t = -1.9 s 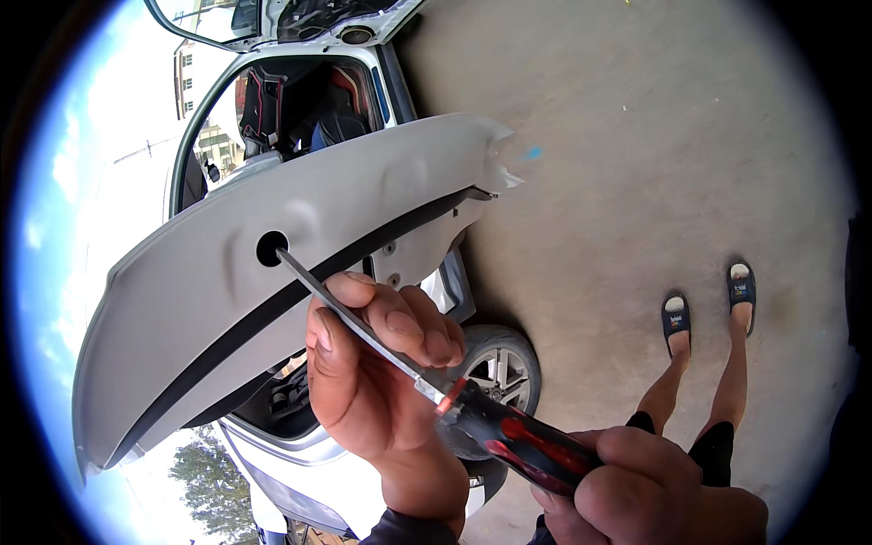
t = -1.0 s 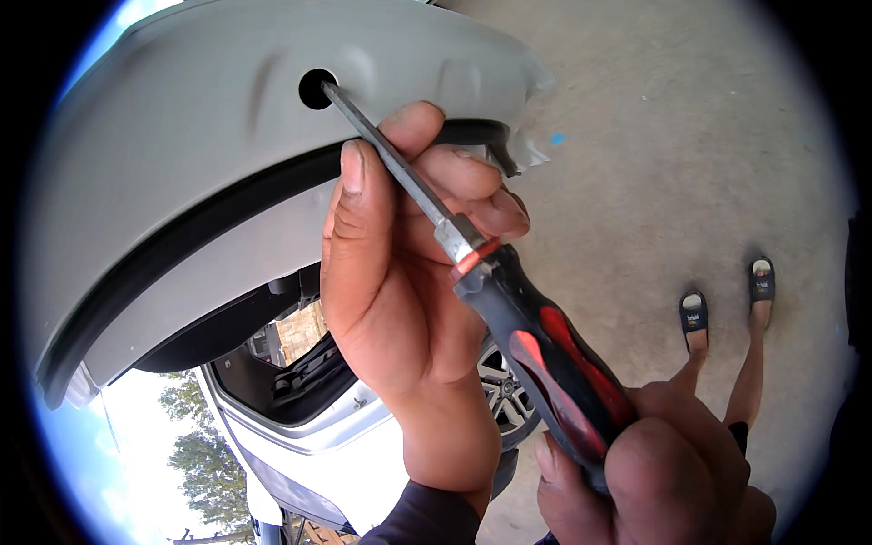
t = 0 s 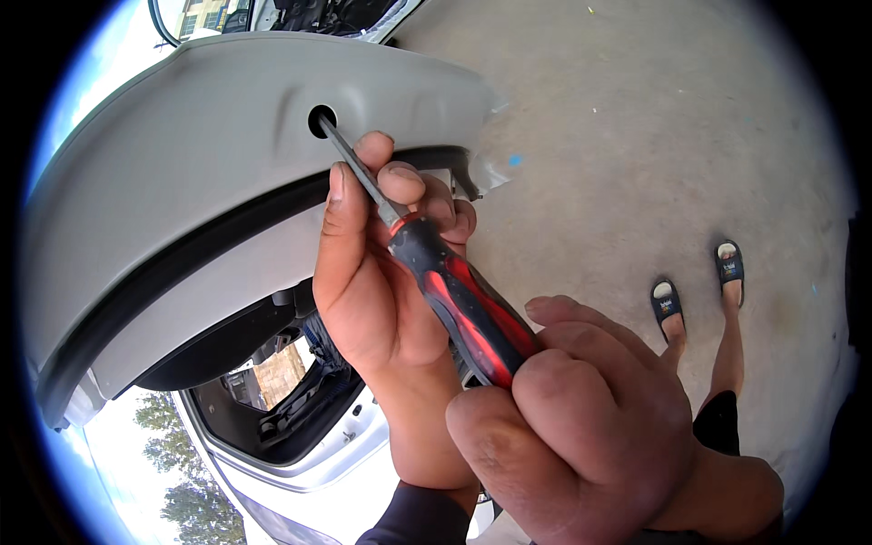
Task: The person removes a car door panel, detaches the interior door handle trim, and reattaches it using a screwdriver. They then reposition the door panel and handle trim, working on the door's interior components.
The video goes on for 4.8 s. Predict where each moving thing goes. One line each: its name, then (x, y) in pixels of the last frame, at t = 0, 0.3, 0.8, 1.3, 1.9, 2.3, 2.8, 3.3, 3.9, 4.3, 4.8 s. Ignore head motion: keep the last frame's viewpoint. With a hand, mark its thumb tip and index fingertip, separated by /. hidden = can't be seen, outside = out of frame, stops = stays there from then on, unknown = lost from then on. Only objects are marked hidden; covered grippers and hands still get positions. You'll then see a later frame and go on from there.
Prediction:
red and black screwdriver: (420, 248) (421, 216) (424, 220) (474, 215) (480, 235) (632, 348) (632, 323) (631, 298) (543, 255) (511, 229) (517, 215)
left hand: (332, 173)/(382, 124) (338, 184)/(400, 106) (356, 223)/(423, 133) (439, 233)/(512, 168) (486, 288)/(588, 252) (546, 285)/(640, 238) (554, 346)/(606, 296) (614, 253)/(594, 275) (544, 238)/(510, 264) (542, 228)/(512, 235) (589, 237)/(569, 238)
right hand: (478, 359)/(484, 379) (481, 339)/(503, 345) (431, 369)/(479, 269) (570, 243)/(525, 285) (513, 277)/(554, 368) (771, 251)/(754, 162) (363, 58)/(324, 109) (382, 89)/(353, 126) (394, 94)/(361, 120) (378, 97)/(343, 144) (385, 88)/(345, 146)

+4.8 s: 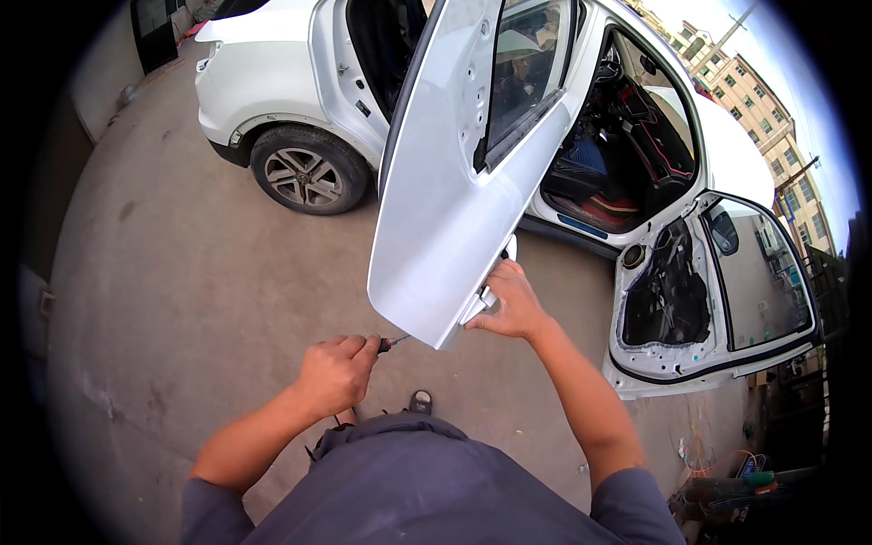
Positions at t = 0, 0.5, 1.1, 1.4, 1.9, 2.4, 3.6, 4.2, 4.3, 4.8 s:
red and black screwdriver: (383, 345) (378, 344) (381, 346) (373, 349) (400, 342) stops
left hand: (365, 363)/(369, 354) (370, 355)/(373, 336) (369, 346)/(368, 340) (365, 339)/(373, 361) (389, 349)/(389, 348) (401, 344)/(397, 338) (396, 337)/(393, 332) (398, 340)/(399, 330) (391, 334)/(393, 323) (394, 344)/(395, 332)
right hand: (467, 329)/(474, 284) (461, 329)/(471, 284) (465, 328)/(481, 291) (464, 326)/(471, 280) (478, 327)/(480, 281) (485, 323)/(488, 280) (476, 329)/(477, 282) stops

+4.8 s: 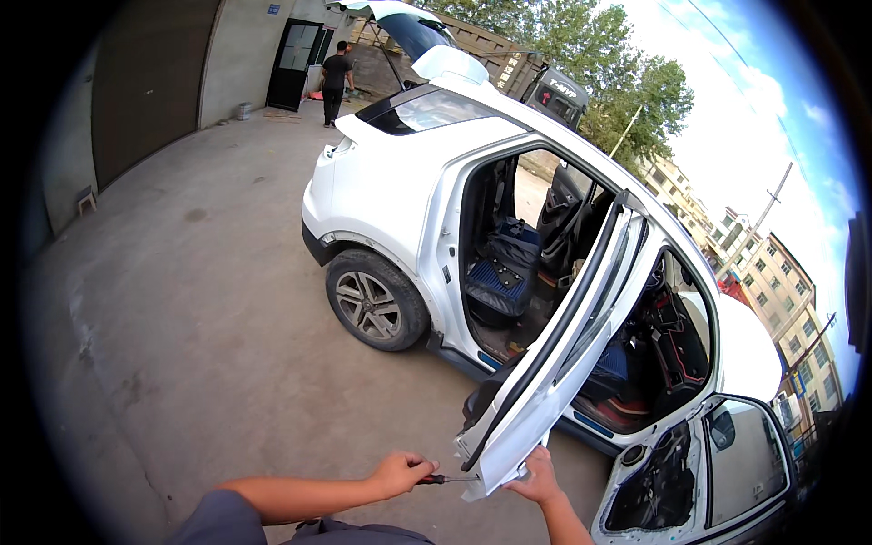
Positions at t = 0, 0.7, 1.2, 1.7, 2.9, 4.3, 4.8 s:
red and black screwdriver: (437, 478) (440, 478) (440, 478) (440, 480) (430, 479) (400, 476) (400, 482)
left hand: (434, 482)/(435, 474) (436, 486)/(433, 477) (437, 485)/(433, 483) (432, 486)/(431, 478) (431, 487)/(431, 476) (416, 485)/(411, 479) (409, 487)/(411, 480)

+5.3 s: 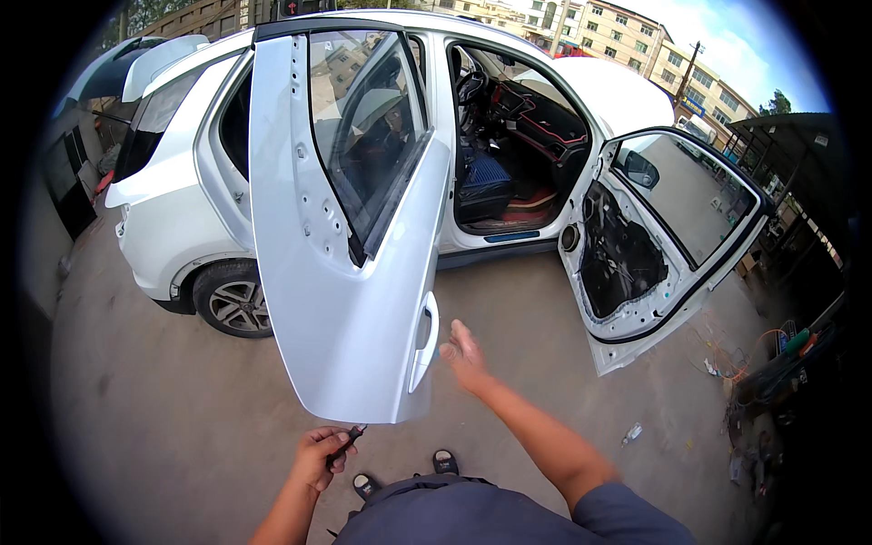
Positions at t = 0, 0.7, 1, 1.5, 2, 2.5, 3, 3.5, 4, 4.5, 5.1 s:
red and black screwdriver: (350, 439) (331, 468) (324, 479) (314, 494) (303, 489) (296, 404) (277, 358) (272, 332) (283, 326) (285, 359) hidden
left hand: (343, 436)/(350, 435) (343, 459)/(339, 452) (352, 443)/(349, 434) (313, 501)/(318, 508) (302, 492)/(309, 497) (293, 410)/(296, 417) (270, 359)/(273, 366) (256, 328)/(265, 329) (262, 328)/(284, 325) (259, 346)/(276, 352) (296, 285)/(309, 280)
right hand: (439, 348)/(453, 322) (418, 345)/(419, 336) (420, 340)/(420, 331) (442, 319)/(437, 314) (455, 474)/(455, 471) (422, 457)/(423, 458) (370, 440)/(374, 449) (278, 341)/(273, 356) (283, 321)/(281, 328) (276, 351)/(273, 362) (314, 332)/(322, 332)

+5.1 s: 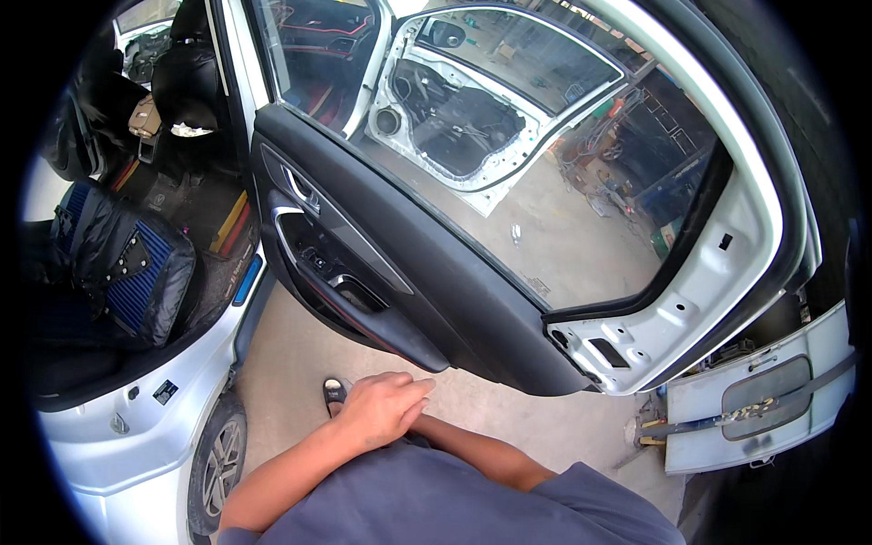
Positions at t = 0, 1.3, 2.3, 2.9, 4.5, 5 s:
red and black screwdriver: hidden (470, 484) hidden (388, 407) hidden hidden
left hand: (420, 403)/(431, 383) (532, 332)/(549, 317) (349, 444)/(349, 443) (320, 523)/(320, 521) (283, 486)/(291, 485) (285, 488)/(293, 487)
right hand: (361, 406)/(357, 397) (463, 494)/(462, 495) (451, 488)/(455, 490) (392, 418)/(401, 418) (108, 312)/(108, 319) (110, 303)/(107, 304)

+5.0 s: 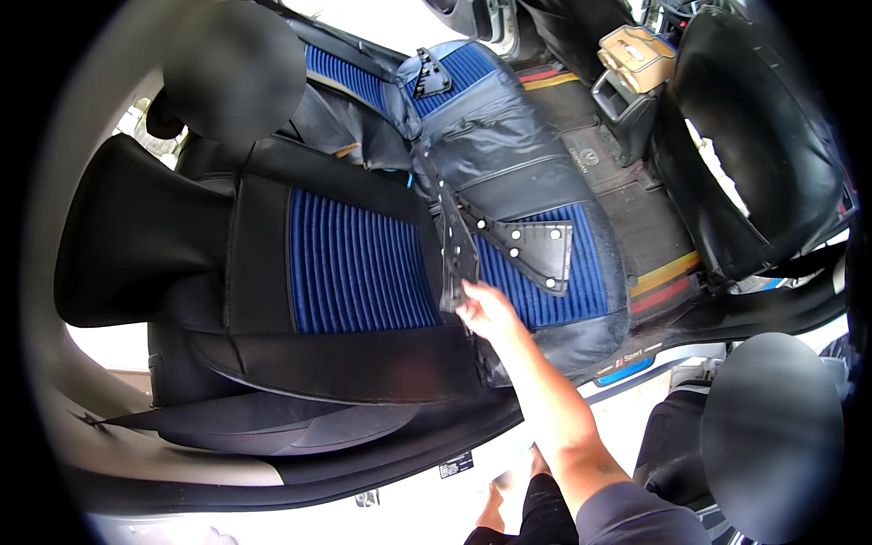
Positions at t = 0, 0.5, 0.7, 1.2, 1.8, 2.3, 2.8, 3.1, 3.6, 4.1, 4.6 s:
long curved black trim piece: (454, 238) (533, 424) (537, 524) hidden hidden hidden hidden hidden hidden hidden hidden
left hand: outside (453, 540)/(461, 525) outside unknown
right hand: (465, 282)/(459, 277) (535, 515)/(533, 501) outside outside unknown

